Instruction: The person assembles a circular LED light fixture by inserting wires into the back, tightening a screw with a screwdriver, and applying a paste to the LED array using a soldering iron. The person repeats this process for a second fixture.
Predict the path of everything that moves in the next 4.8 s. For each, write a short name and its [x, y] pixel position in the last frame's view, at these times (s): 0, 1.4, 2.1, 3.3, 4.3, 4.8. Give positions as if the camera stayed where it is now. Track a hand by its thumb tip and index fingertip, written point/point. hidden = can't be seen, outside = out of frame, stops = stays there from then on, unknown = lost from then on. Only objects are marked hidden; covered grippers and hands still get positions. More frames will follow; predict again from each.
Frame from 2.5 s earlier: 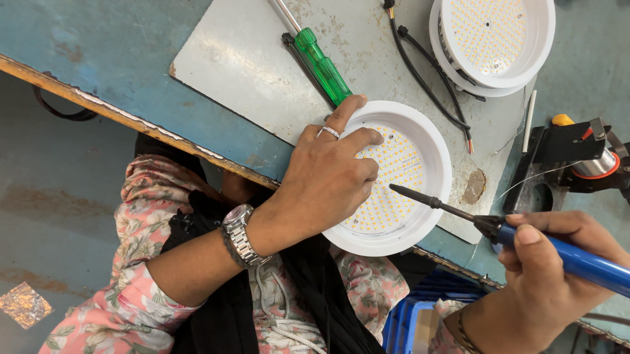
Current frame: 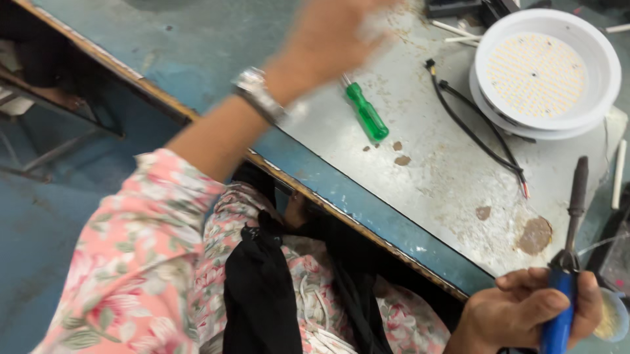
round white LED light fixture: [544, 71] [337, 37] [186, 194] [271, 213] [262, 215] [257, 213]
blue soldering iron: [563, 277] outside hidden hidden hidden hidden
green-handled screwdriver: [358, 99] [358, 99] [333, 85] [367, 270] [379, 280] [375, 281]
left hand: [379, 41]/[382, 13] [283, 34]/[297, 8] [186, 253]/[163, 197] [275, 280]/[271, 265] [270, 276]/[268, 256] [266, 275]/[267, 252]
right hand: [560, 303]/[580, 281] outside [340, 109]/[345, 79] [371, 292]/[356, 259] [403, 306]/[365, 271] [392, 305]/[362, 272]

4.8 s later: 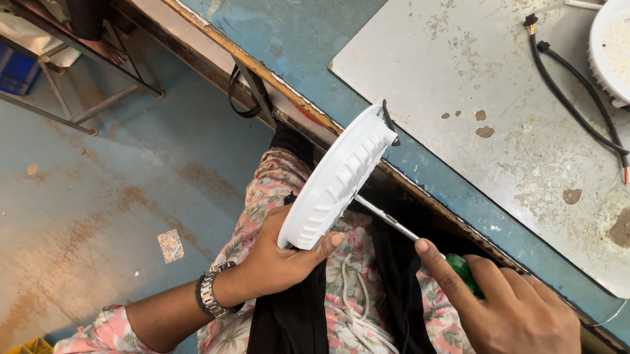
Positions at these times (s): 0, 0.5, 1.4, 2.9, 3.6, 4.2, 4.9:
round white LED light fixture: [337, 177] [333, 178] [338, 167] [347, 193] [331, 118] [331, 143] [337, 111]
green-handled screwdriver: [448, 260] [441, 262] [451, 271] [409, 270] [491, 149] [468, 52] [468, 52]
black cable with connector: [565, 103] [565, 103] [565, 103] [565, 103] [565, 103] [565, 103] [546, 97]
left hand: [341, 241]/[341, 218] [333, 241]/[333, 230] [331, 234]/[341, 213] [324, 237]/[337, 204] [315, 167]/[314, 118] [314, 201]/[312, 142] [307, 167]/[340, 134]
right hand: [462, 285]/[433, 248] [453, 296]/[425, 251] [454, 283]/[443, 265] [418, 267]/[392, 252] [480, 165]/[477, 123] outside [580, 129]/[586, 132]

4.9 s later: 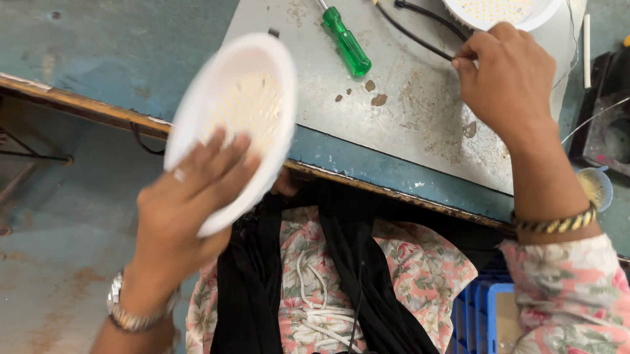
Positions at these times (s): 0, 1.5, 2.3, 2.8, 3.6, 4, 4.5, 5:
round white LED light fixture: [232, 130] [227, 60] stops
black cable with connector: [423, 43] [392, 223] [375, 213] [386, 239] [426, 246] [428, 265] [388, 246] [385, 231]
left hand: [229, 193]/[243, 152] [361, 216]/[374, 209] [310, 236]/[320, 226] [303, 249]/[312, 240] [351, 260]/[356, 240] [424, 277]/[423, 257] [387, 243]/[384, 203] [381, 236]/[380, 226]
right hand: [460, 62]/[465, 63] [399, 221]/[398, 213] [479, 206]/[488, 192] [481, 204]/[464, 190] [527, 237]/[517, 236] [427, 265]/[427, 262] [405, 247]/[404, 242] [384, 235]/[381, 208]

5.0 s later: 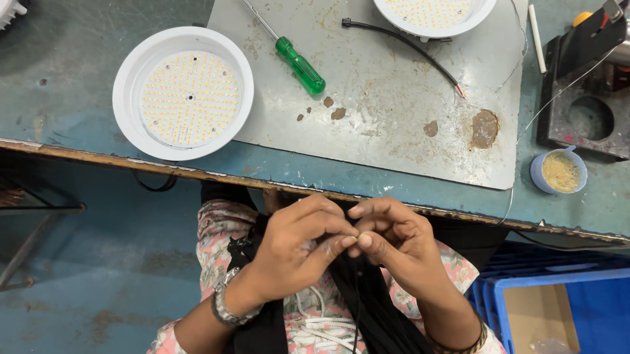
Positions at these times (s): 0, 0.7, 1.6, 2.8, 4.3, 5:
round white LED light fixture: [184, 94] [184, 94] [184, 94] [188, 80] [306, 189] [310, 193]
black cable with connector: [358, 236] [365, 214] [352, 220] [366, 212] [344, 209] [346, 206]
left hand: [351, 241]/[349, 231] [332, 214]/[342, 196] [340, 223]/[338, 214] [238, 123]/[228, 89] [284, 245]/[311, 222] [291, 254]/[313, 231]
right hand: [362, 240]/[358, 214] [368, 216]/[370, 211] [356, 225]/[358, 212] [371, 212]/[371, 213] [341, 209]/[352, 215] [350, 208]/[356, 208]

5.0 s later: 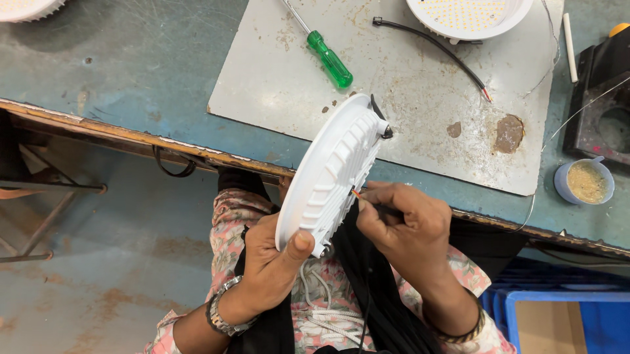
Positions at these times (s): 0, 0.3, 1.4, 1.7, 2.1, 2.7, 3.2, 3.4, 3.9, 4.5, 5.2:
round white LED light fixture: [331, 177] [340, 181] [337, 183] [334, 182] [330, 180] [334, 179] [374, 202] [399, 215] [404, 220] [406, 213] [359, 149]
black cable with connector: [362, 198] [376, 205] [366, 202] [364, 198] [361, 193] [362, 194] hidden hidden hidden hidden hidden
left hand: [306, 237]/[327, 219] [319, 247]/[336, 213] [316, 247]/[334, 215] [314, 246]/[333, 214] [306, 237]/[328, 209] [316, 236]/[336, 208] [362, 273]/[379, 230] [375, 281]/[409, 277] [385, 296]/[416, 283] [383, 283]/[422, 275] [362, 203]/[392, 190]
right hand: [366, 200]/[372, 201] [375, 208]/[378, 204] [370, 204]/[372, 207] [370, 204]/[370, 205] [365, 194]/[372, 188] [365, 195]/[368, 186] [379, 216]/[383, 209] [399, 209]/[398, 197] [404, 225]/[403, 204] [416, 213]/[415, 184] [485, 170]/[480, 158]

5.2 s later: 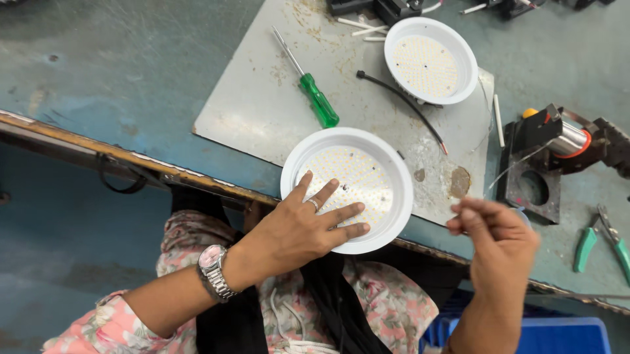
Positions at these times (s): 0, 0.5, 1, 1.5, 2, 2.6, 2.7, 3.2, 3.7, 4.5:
round white LED light fixture: [346, 190] [351, 200] [357, 190] [365, 182] [362, 189] [353, 193] stops
left hand: [340, 239]/[367, 228] [345, 250]/[368, 239] [332, 237]/[349, 231] [357, 193]/[359, 175] [361, 191]/[356, 184] [346, 204]/[347, 192] [348, 205]/[348, 193] [344, 197]/[344, 192] [345, 195]/[351, 188] [347, 194]/[353, 190]
right hand: [442, 214]/[438, 203] [359, 201]/[351, 191] [368, 189]/[371, 182] [393, 211]/[399, 189] [395, 222]/[385, 199] [396, 214]/[382, 196] stops

